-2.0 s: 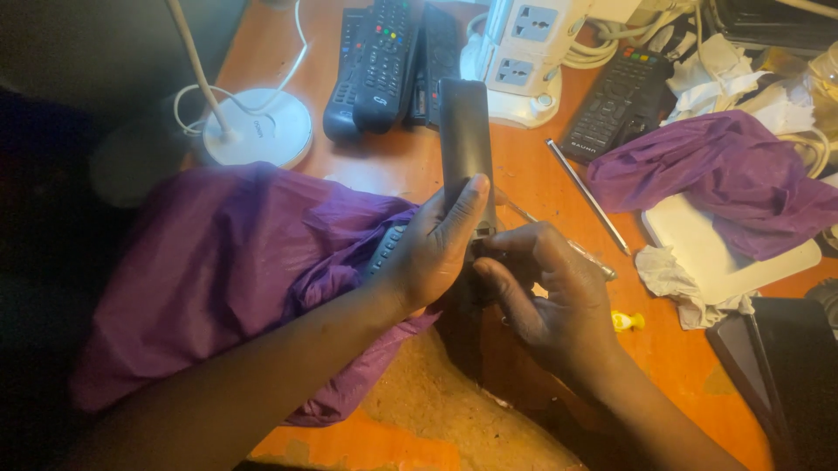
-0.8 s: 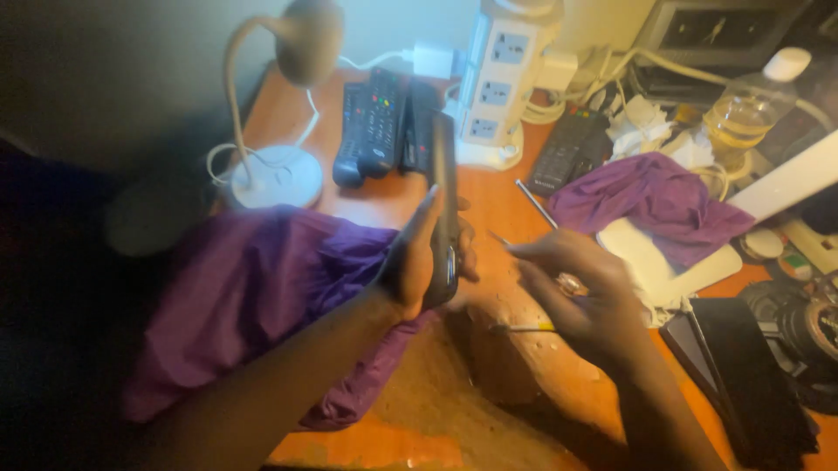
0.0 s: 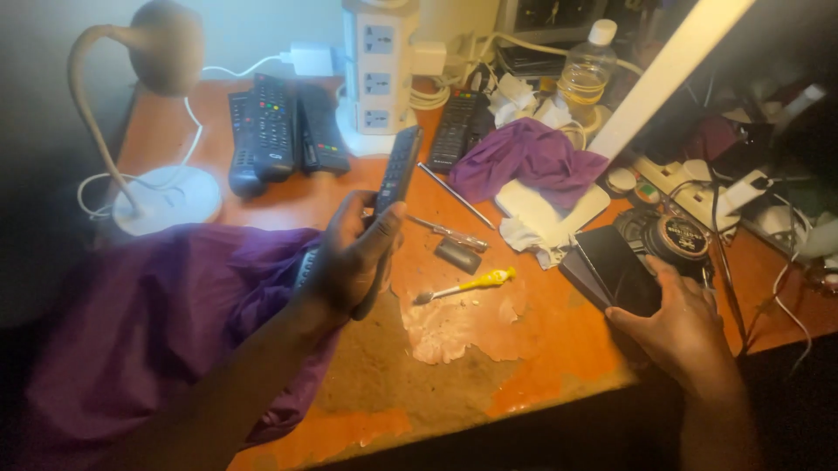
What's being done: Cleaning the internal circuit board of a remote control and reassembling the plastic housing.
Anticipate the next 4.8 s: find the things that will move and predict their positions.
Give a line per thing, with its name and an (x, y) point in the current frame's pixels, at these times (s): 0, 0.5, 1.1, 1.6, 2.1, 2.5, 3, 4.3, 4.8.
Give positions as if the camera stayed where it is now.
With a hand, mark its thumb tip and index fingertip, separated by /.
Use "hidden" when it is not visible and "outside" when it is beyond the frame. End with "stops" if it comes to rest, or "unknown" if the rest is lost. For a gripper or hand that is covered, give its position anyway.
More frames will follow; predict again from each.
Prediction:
black remote with colored buttons: (389, 216) (384, 217) (369, 227) (373, 239) (372, 239) (373, 239) (362, 210) hidden hidden
black smartphone: (621, 272) (643, 248) (511, 266) (458, 258) (448, 257) (447, 259) (461, 270) (443, 309) (439, 311)
left hand: (398, 206)/(393, 211) (406, 221)/(387, 204) (395, 215)/(387, 210) (399, 217)/(395, 216) (401, 221)/(395, 211) (403, 225)/(398, 213) (362, 187)/(374, 171) (457, 314)/(453, 233) (430, 268)/(432, 223)
right hand: (612, 311)/(651, 258) (626, 300)/(658, 241) (533, 319)/(502, 260) (487, 268)/(457, 260) (439, 281)/(445, 242) (443, 293)/(447, 248) (502, 300)/(448, 280) (471, 370)/(466, 264) (466, 378)/(456, 270)

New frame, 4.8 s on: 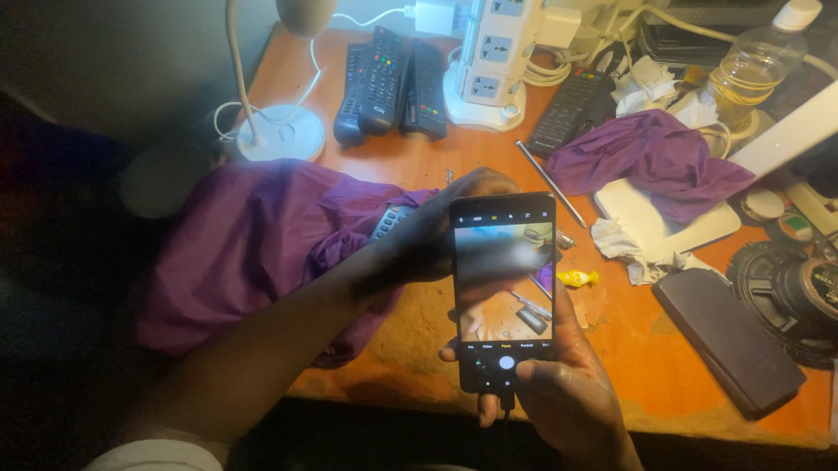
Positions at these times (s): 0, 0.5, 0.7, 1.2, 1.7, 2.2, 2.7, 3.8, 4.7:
black smartphone: (504, 292) (499, 297) (496, 300) (492, 315) (482, 351) (480, 354) (473, 352) (477, 340) (481, 336)
left hand: (505, 248)/(519, 203) (513, 259)/(533, 212) (514, 280)/(531, 210) (510, 290)/(531, 272) (513, 255)/(518, 241) (508, 247)/(516, 236) (510, 243)/(518, 231) (518, 244)/(514, 235) (511, 240)/(510, 233)
right hand: (516, 366)/(532, 257) (512, 371)/(517, 269) (508, 373)/(505, 281) (504, 391)/(507, 286) (492, 422)/(476, 322) (490, 432)/(488, 323) (484, 425)/(499, 298) (488, 413)/(492, 307) (492, 406)/(494, 305)

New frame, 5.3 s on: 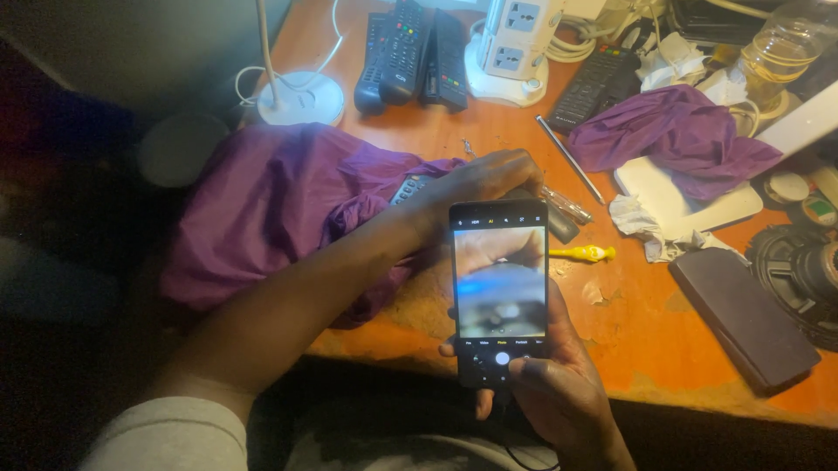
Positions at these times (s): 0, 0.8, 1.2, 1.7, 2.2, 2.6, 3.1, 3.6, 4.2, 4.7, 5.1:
black remote with colored buttons: hidden (458, 111) (455, 134) (469, 149) (500, 115) (480, 139) (472, 122) (484, 139) (493, 142) (496, 141) (500, 147)
black smartphone: (500, 293) (780, 316) (773, 308) (766, 294) (755, 275) stops
small blue battery: hidden hidden hidden hidden (543, 148) (536, 159) (523, 126) (528, 128) (539, 132) (538, 132) (538, 161)
small blue battery: hidden hidden hidden hidden (547, 137) (538, 148) (524, 117) (527, 122) (538, 127) stops
left hand: (534, 206)/(535, 195) (460, 83)/(473, 83) (451, 93)/(451, 88) (458, 114)/(464, 112) (464, 104)/(469, 102) (490, 130)/(487, 114) (492, 127)/(484, 99) (500, 156)/(499, 122) (505, 158)/(509, 129) (508, 164)/(512, 131) (508, 168)/(515, 138)
right hand: (511, 360)/(511, 272) (806, 324)/(770, 286) (821, 337)/(829, 305) (644, 275)/(668, 204) (577, 129)/(550, 125) (606, 126)/(554, 132) (554, 157)/(540, 137) (548, 165)/(538, 141) (561, 151)/(547, 143) (557, 156)/(543, 145) (561, 158)/(551, 156)

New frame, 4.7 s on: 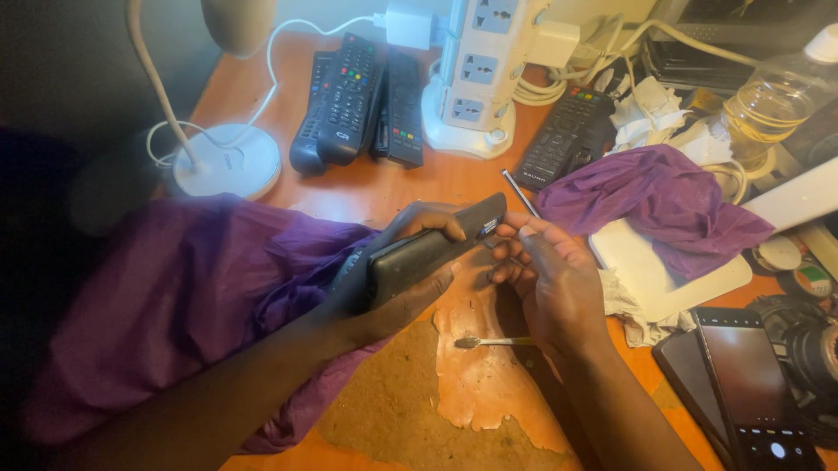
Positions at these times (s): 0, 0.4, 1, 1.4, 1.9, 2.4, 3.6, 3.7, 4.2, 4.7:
black remote with colored buttons: (439, 245) (443, 252) (435, 244) (438, 250) (444, 258) (437, 241) (369, 102) stops
black remote with orange power button: (364, 296) (364, 296) (364, 296) (364, 296) (364, 296) (364, 296) (364, 296) (364, 296) (385, 292) (364, 258)
small blue battery: (491, 229) (501, 233) (553, 257) (528, 261) (520, 263) hidden hidden hidden hidden hidden
small blue battery: (488, 224) (490, 227) (493, 233) (490, 245) (495, 240) (499, 236) hidden hidden hidden hidden
large purple fabric bag: (203, 307) (203, 307) (203, 307) (203, 307) (203, 307) (203, 307) (203, 307) (203, 307) (229, 328) (253, 389)
left hand: (456, 263)/(459, 229) (457, 269)/(462, 239) (451, 258)/(453, 220) (458, 267)/(460, 232) (465, 280)/(472, 247) (448, 256)/(457, 220) (361, 177)/(371, 138) (367, 217)/(352, 209) (417, 322)/(391, 262) (392, 150)/(410, 52)
right hand: (521, 232)/(505, 216) (526, 230)/(515, 227) (541, 223)/(540, 211) (484, 251)/(497, 238) (491, 263)/(499, 252) (503, 242)/(497, 249) (495, 253)/(492, 249) (495, 256)/(485, 249) (494, 259)/(478, 252) (494, 259)/(481, 263)

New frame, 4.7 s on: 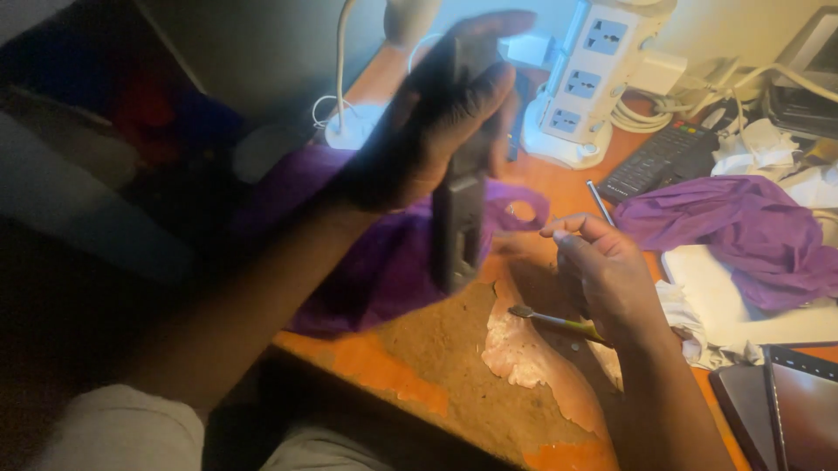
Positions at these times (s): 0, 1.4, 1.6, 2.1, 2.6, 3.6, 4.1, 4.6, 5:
black remote with orange power button: (466, 164) (520, 175) (522, 178) (513, 170) (511, 177) (508, 151) (516, 166) (529, 178) (543, 194)
small blue battery: hidden (577, 240) (576, 239) (566, 237) (577, 247) (555, 251) (544, 253) (539, 241) (531, 237)
large purple fabric bag: (367, 249) (341, 227) stops
left hand: (506, 80)/(530, 32) (496, 143)/(564, 173) (500, 144)/(565, 171) (496, 134)/(557, 163) (507, 150)/(549, 173) (537, 167)/(544, 177) (501, 138)/(555, 160) (520, 151)/(568, 175) (537, 169)/(576, 193)
right hand: (561, 236)/(548, 238) (579, 247)/(572, 215) (580, 240)/(575, 212) (570, 238)/(563, 225) (555, 232)/(546, 231) (525, 228)/(515, 260) (551, 255)/(538, 252) (557, 237)/(549, 236) (532, 250)/(540, 240)

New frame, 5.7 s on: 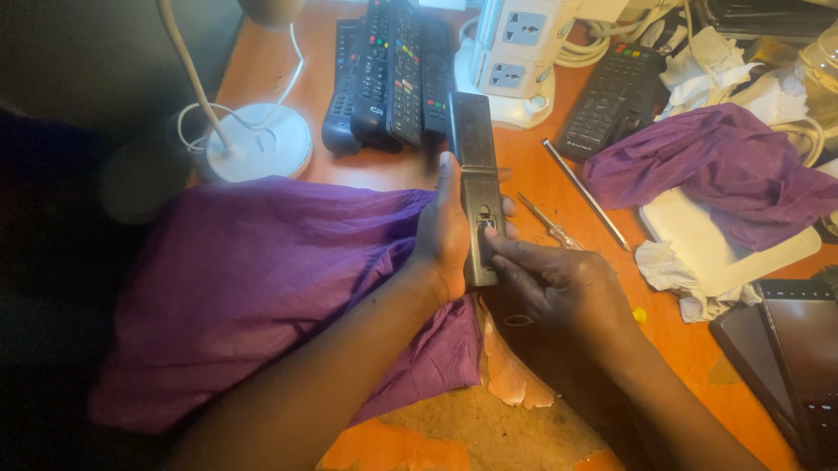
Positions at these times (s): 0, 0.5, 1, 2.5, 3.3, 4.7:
black remote with orange power button: (479, 187) (486, 188) (488, 189) (504, 186) (575, 188) (619, 200)
small blue battery: hidden (550, 239) (558, 220) (494, 248) hidden hidden
small blue battery: (488, 235) (492, 245) (497, 244) (504, 248) hidden hidden
left hand: (444, 154)/(510, 175) (471, 152)/(520, 178) (479, 152)/(523, 179) (479, 154)/(531, 223) (575, 254)/(549, 179) (577, 272)/(561, 218)
right hand: (500, 255)/(487, 240) (563, 249)/(534, 222) (558, 231)/(550, 209) (488, 278)/(537, 192) (608, 199)/(580, 197) (638, 175)/(606, 174)

